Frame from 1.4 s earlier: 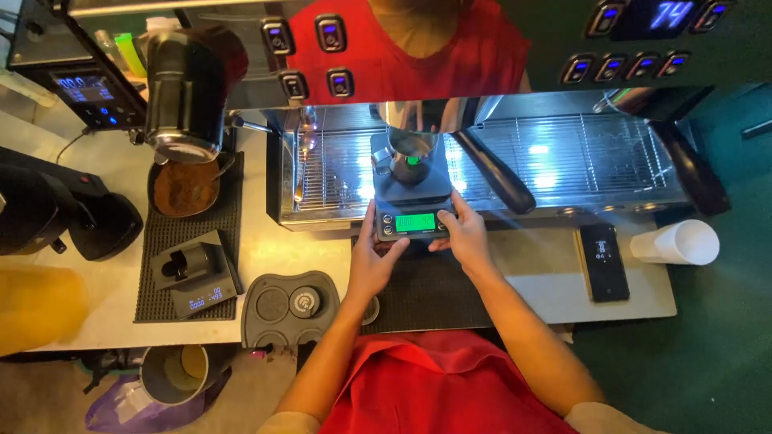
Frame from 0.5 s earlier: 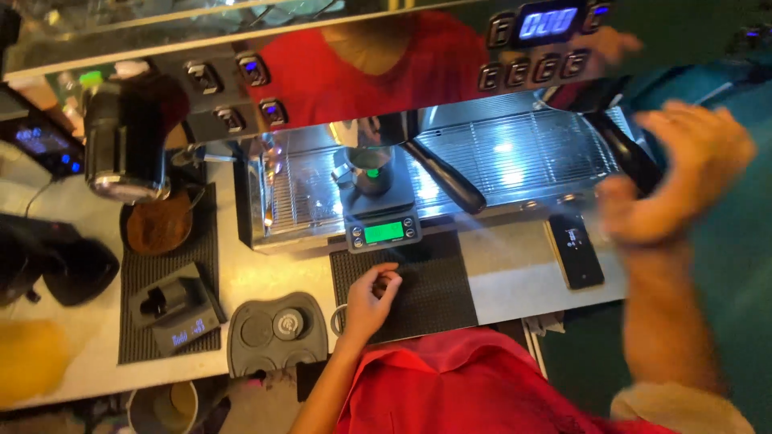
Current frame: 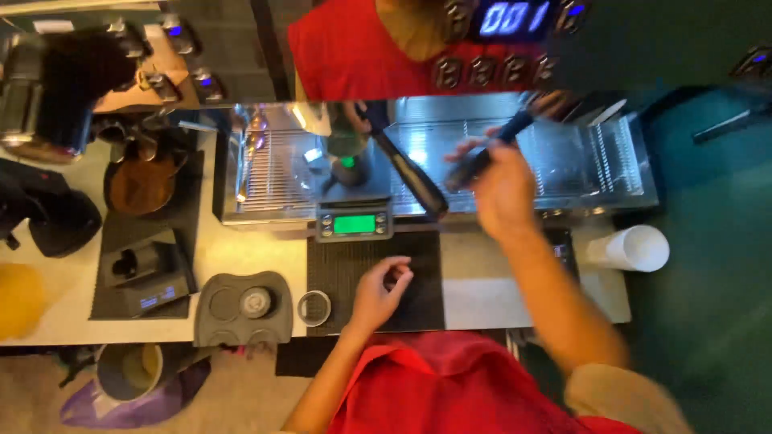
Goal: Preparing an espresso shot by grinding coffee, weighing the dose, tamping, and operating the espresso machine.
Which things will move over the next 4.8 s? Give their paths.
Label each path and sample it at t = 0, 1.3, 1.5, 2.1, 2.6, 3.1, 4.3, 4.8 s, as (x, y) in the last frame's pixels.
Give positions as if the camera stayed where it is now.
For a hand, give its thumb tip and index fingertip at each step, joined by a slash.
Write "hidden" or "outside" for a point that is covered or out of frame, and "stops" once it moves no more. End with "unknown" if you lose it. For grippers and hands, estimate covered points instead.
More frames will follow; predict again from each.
portafilter with black handle: (507, 133) (487, 128) (487, 141) (492, 246) (223, 352) (120, 358) (132, 372) (139, 371)
yellow cleaning cloth: hidden hidden hidden hidden hidden hidden (130, 426) (103, 419)
left hand: (410, 275)/(410, 263) (414, 280)/(414, 270) (411, 282)/(410, 272) (376, 295)/(380, 292) (172, 418)/(173, 419) (171, 396)/(176, 394) outside/(122, 426) (51, 431)/(100, 421)
right hand: (493, 145)/(488, 133) (471, 140)/(481, 114) (466, 155)/(479, 124) (514, 282)/(475, 259) (242, 345)/(235, 360) (143, 360)/(126, 371) (158, 376)/(136, 361) (164, 385)/(147, 360)

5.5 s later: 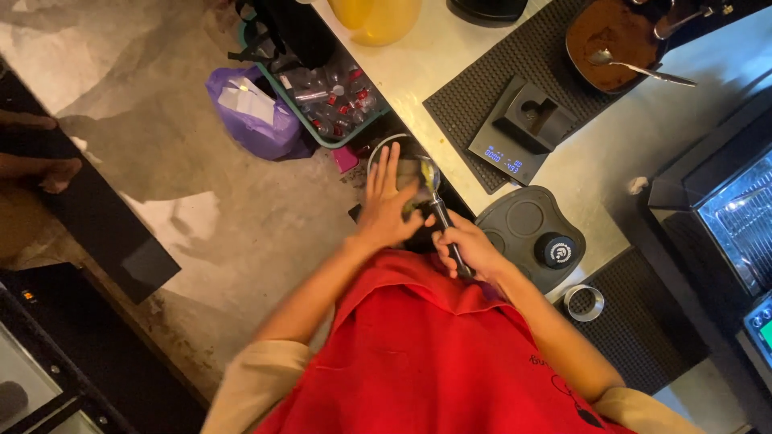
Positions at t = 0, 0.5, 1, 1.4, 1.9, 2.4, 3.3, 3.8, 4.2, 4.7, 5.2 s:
portafilter with black handle: (439, 210) (437, 204) (422, 192) (440, 200) (483, 203) (466, 215) (443, 210) (418, 188) (428, 188) (473, 231) (613, 346)
yellow cleaning cloth: (416, 193) (415, 198) (367, 200) (347, 214) (361, 173) (365, 199) (423, 190) (352, 188) (361, 186) (394, 182) (394, 182)
left hand: (419, 212)/(419, 184) (411, 219)/(419, 205) (355, 190)/(350, 182) (335, 216)/(332, 220) (333, 189)/(345, 173) (349, 208)/(344, 192) (420, 223)/(431, 201) (328, 190)/(326, 182) (337, 190)/(339, 185) (380, 188)/(360, 162) (598, 306)/(617, 293)
right hand: (439, 239)/(427, 224) (440, 235)/(430, 223) (431, 225)/(432, 190) (436, 234)/(433, 211) (477, 241)/(465, 224) (471, 238)/(455, 232) (446, 218)/(431, 226) (424, 218)/(428, 189) (424, 221)/(432, 195) (474, 249)/(469, 243) (598, 363)/(606, 351)

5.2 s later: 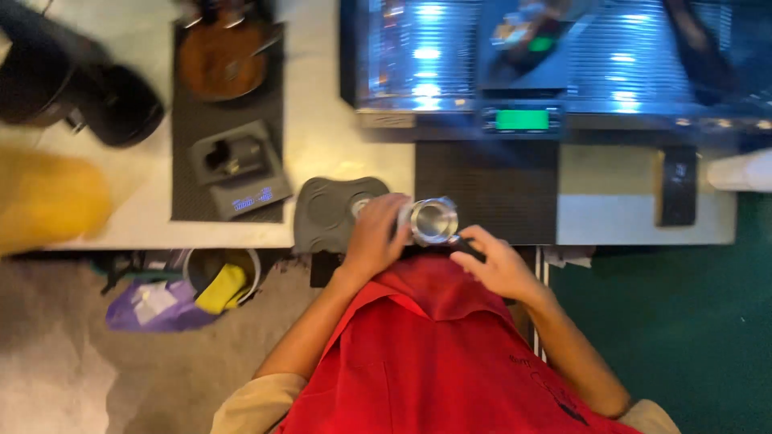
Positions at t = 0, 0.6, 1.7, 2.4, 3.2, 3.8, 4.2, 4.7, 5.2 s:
portafilter with black handle: (451, 235) (480, 212) (237, 140) stops
metal dosing ring: (431, 221) (452, 202) (214, 154) stops
metal spoon: (256, 51) (256, 51) (256, 51) (236, 53) (273, 38) (239, 29) (224, 140) (247, 46) (238, 64)
left hand: (408, 223)/(411, 200) (472, 208)/(474, 185) (225, 187)/(179, 144) (186, 189)/(162, 179) (189, 189)/(171, 181) (181, 188)/(176, 184) stops
right hand: (459, 257)/(460, 240) (479, 226)/(476, 208) (292, 220)/(281, 193) (235, 45)/(225, 38) (276, 21)/(266, 27) (236, 2)/(225, 5) (218, 143)/(217, 149) (248, 28)/(241, 28) (242, 35)/(233, 35)

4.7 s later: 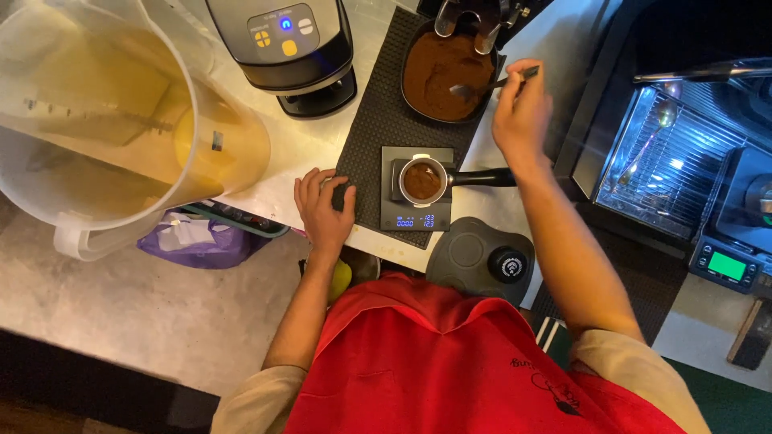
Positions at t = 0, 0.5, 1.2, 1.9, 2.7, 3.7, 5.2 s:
portafilter with black handle: (456, 178) (456, 178) (456, 178) (456, 178) (456, 178) (456, 178) (498, 336)
metal dosing ring: (422, 180) (422, 180) (422, 180) (422, 180) (422, 180) (422, 180) (520, 325)
metal spoon: (492, 84) (510, 118) (498, 93) (508, 131) (488, 86) (505, 161) (466, 57)
left hand: (350, 187)/(345, 181) (351, 186)/(346, 181) (350, 186)/(346, 181) (350, 186)/(346, 183) (351, 187)/(346, 184) (353, 185)/(345, 185) (496, 347)/(538, 319)
right hand: (517, 77)/(509, 73) (553, 107)/(544, 103) (532, 88)/(528, 81) (557, 125)/(553, 121) (520, 79)/(515, 75) (548, 156)/(545, 154) (474, 336)/(463, 348)

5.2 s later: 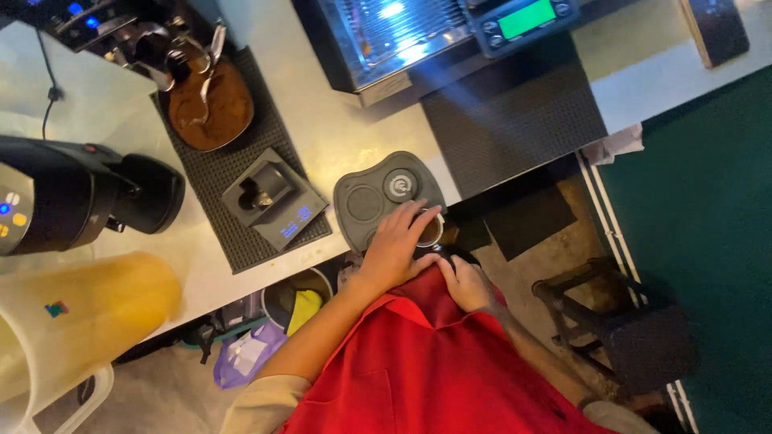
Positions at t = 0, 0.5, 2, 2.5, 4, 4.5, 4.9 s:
portafilter with black handle: (439, 246) (441, 242) (442, 236) (444, 239) hidden (443, 174) (238, 242)
metal dosing ring: (426, 227) (466, 156) stops
round black coffee distributor: (401, 186) (415, 185) (423, 224) (388, 195) stops
left hand: (435, 259)/(439, 208) (446, 190)/(438, 145) (424, 254)/(439, 224) (401, 213)/(404, 177) unknown
right hand: (440, 259)/(449, 274) (449, 250)/(460, 266) (452, 245)/(459, 254) (461, 250)/(469, 261) outside (469, 176)/(491, 194) (268, 235)/(281, 257)

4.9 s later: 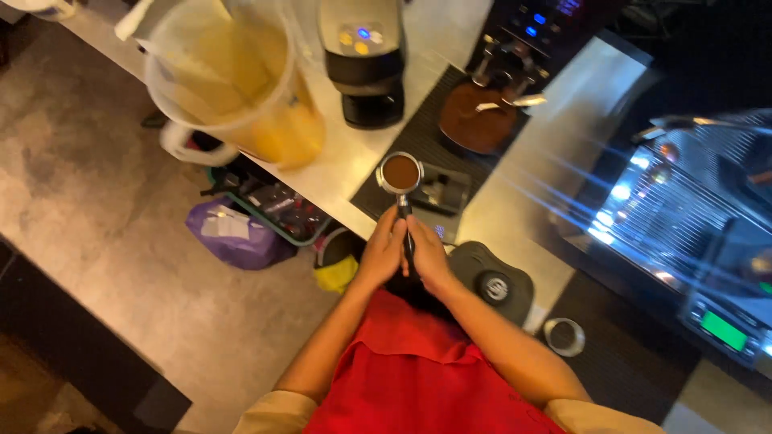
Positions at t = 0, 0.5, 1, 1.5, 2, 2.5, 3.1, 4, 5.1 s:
portafilter with black handle: (403, 201) (375, 116) (373, 113) (372, 121) (503, 324) outside outside outside outside
left hand: (402, 231)/(402, 220) (377, 219)/(374, 186) (376, 217)/(373, 187) (360, 211)/(365, 195) (523, 333)/(533, 298) (754, 420)/(751, 383) outside outside (698, 347)/(703, 320)
right hand: (416, 219)/(400, 237) (370, 117)/(364, 131) (368, 117)/(362, 133) (370, 135)/(362, 150) (512, 336)/(506, 330) outside outside outside outside

